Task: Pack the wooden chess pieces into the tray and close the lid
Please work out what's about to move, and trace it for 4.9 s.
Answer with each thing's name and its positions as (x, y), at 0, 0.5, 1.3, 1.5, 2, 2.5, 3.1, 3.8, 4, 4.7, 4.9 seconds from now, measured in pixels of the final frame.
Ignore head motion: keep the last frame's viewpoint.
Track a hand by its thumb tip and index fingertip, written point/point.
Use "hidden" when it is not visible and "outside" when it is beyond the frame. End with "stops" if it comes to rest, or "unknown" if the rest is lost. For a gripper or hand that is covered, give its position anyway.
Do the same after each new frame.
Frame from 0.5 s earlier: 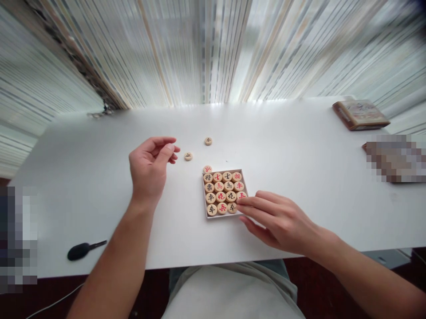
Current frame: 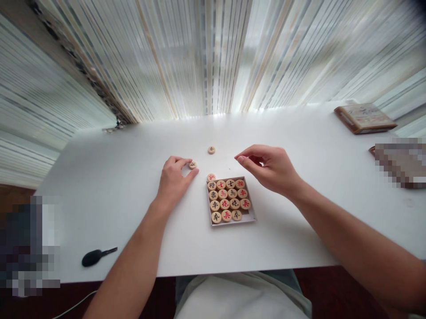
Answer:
round wooden chess piece with black character: (192, 165) (216, 176) (228, 186) (229, 186) (230, 185) (233, 190) (235, 190) (232, 184) stops
left hand: (196, 168)/(193, 161) (219, 179)/(220, 168) (230, 186)/(231, 181) (231, 188)/(233, 183) (235, 193)/(235, 179) (234, 197)/(236, 183) (236, 198)/(238, 184) (230, 191)/(230, 181) (232, 191)/(229, 179) (234, 191)/(231, 179) (232, 193)/(234, 176)
right hand: (238, 160)/(237, 164) (238, 168)/(236, 173) (227, 193)/(228, 184) (227, 193)/(229, 185) (231, 184)/(229, 182) (230, 200)/(229, 190) (232, 199)/(235, 193) (230, 195)/(229, 184) (231, 192)/(228, 180) (231, 198)/(224, 181) (232, 190)/(221, 185)

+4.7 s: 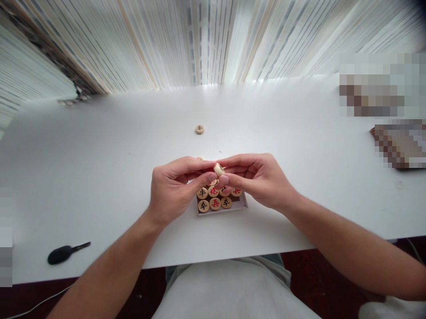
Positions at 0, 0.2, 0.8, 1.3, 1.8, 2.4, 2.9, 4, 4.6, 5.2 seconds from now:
round wooden chess piece with black character: (219, 170) (219, 169) (219, 174) (221, 181) (225, 182) (221, 177) (218, 174) (221, 172) (227, 204) (227, 203)
left hand: (222, 179)/(219, 165) (219, 180)/(222, 160) (226, 187)/(222, 168) (227, 188)/(226, 179) (227, 189)/(224, 178) (220, 185)/(224, 172) (222, 182)/(222, 171) (214, 176)/(217, 159) (203, 166)/(209, 162) (202, 165)/(208, 162)
right hand: (218, 188)/(210, 167) (219, 179)/(207, 172) (215, 184)/(215, 187) (210, 190)/(230, 198) (219, 190)/(229, 199) (223, 181)/(226, 193) (220, 188)/(223, 190) (230, 183)/(222, 179) (236, 209)/(227, 209) (235, 210)/(227, 211)

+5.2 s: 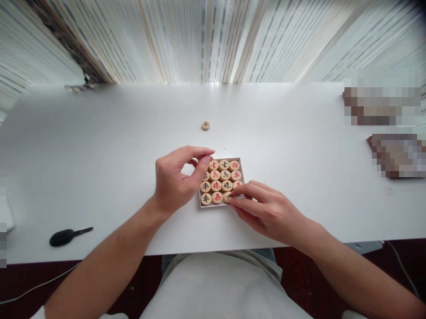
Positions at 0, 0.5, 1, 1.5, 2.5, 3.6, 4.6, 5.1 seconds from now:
round wooden chess piece with black character: (206, 126) (206, 126) (206, 126) (206, 126) (206, 124) (222, 117) (224, 166) (224, 167)
left hand: (208, 158)/(214, 156) (206, 156)/(213, 154) (192, 145)/(198, 141) (190, 143)/(196, 139) (188, 142)/(191, 138) (193, 145)/(196, 141) (225, 167)/(228, 169) (228, 170)/(229, 170)
right hand: (237, 204)/(229, 205) (235, 208)/(232, 211) (235, 209)/(230, 207) (239, 206)/(232, 203) (204, 129)/(201, 122) (215, 122)/(219, 115) (219, 178)/(217, 164) (221, 174)/(224, 163)

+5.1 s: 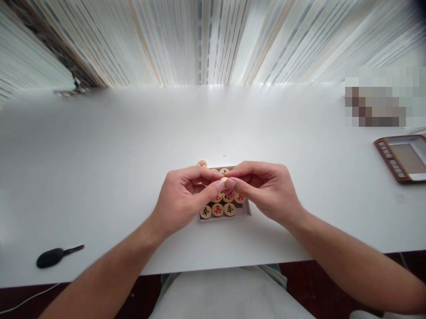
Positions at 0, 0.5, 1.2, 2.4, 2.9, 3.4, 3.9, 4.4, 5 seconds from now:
round wooden chess piece with black character: (225, 183) (226, 178) (228, 180) (237, 185) (238, 187) (236, 189) (232, 188) (234, 185) (234, 183)
left hand: (229, 184)/(230, 184) (230, 185)/(226, 170) (232, 190)/(226, 171) (229, 190)/(234, 176) (231, 201)/(237, 177) (228, 187)/(234, 180) (229, 187)/(233, 178) (232, 198)/(234, 177) (228, 189)/(229, 176)
right hand: (221, 190)/(225, 178) (227, 179)/(222, 168) (223, 197)/(221, 171) (226, 198)/(227, 189) (226, 201)/(234, 190) (226, 218)/(233, 195) (226, 204)/(224, 191) (227, 206)/(224, 185) (225, 201)/(220, 182)

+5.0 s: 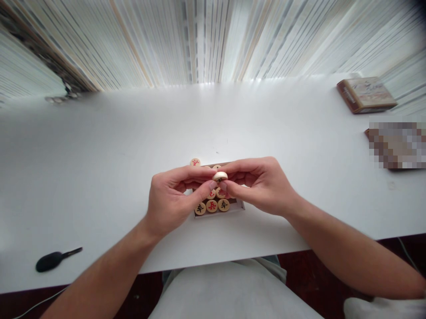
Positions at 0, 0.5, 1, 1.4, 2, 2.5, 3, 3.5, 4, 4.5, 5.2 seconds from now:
round wooden chess piece with black character: (220, 177) (219, 174) (218, 174) (218, 175) (220, 177) (221, 180) (223, 184) (223, 185) (224, 184) (222, 182) (230, 194)
left hand: (219, 184)/(219, 172) (218, 180)/(214, 168) (223, 186)/(216, 166) (222, 183)/(215, 171) (221, 188)/(219, 168) (224, 192)/(225, 171) (224, 194)/(227, 176) (224, 196)/(227, 176) (224, 197)/(233, 181) (222, 196)/(224, 176) (223, 198)/(229, 201)
right hand: (215, 196)/(210, 178) (219, 186)/(219, 168) (219, 185)/(214, 167) (219, 190)/(212, 170) (221, 181)/(223, 189) (217, 186)/(218, 185) (218, 195)/(221, 193) (220, 200)/(221, 192) (216, 195)/(228, 196) (218, 196)/(220, 191) (227, 212)/(221, 190)

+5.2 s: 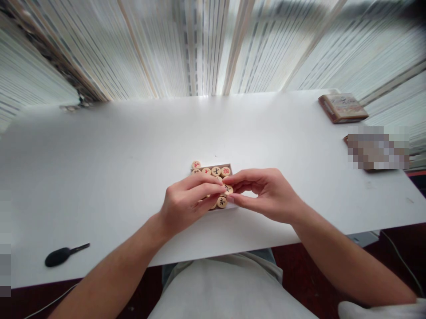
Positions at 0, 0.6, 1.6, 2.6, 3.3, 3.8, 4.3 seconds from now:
round wooden chess piece with black character: (228, 190) (241, 195) (232, 201) stops
round wooden chess piece with red character: (196, 166) (196, 166) (196, 166) (196, 166) (196, 164) (186, 157) (200, 161)
left hand: (221, 193)/(227, 194) (216, 184)/(224, 186) (216, 184)/(222, 187) (191, 160)/(194, 158) (197, 162)/(202, 160) (193, 157)/(188, 155) (203, 160)/(196, 158)
right hand: (225, 204)/(220, 187) (239, 202)/(240, 196) (239, 211)/(235, 205) (240, 212)/(232, 206) (209, 147)/(204, 147) (213, 146)/(210, 149) (204, 162)/(204, 166)

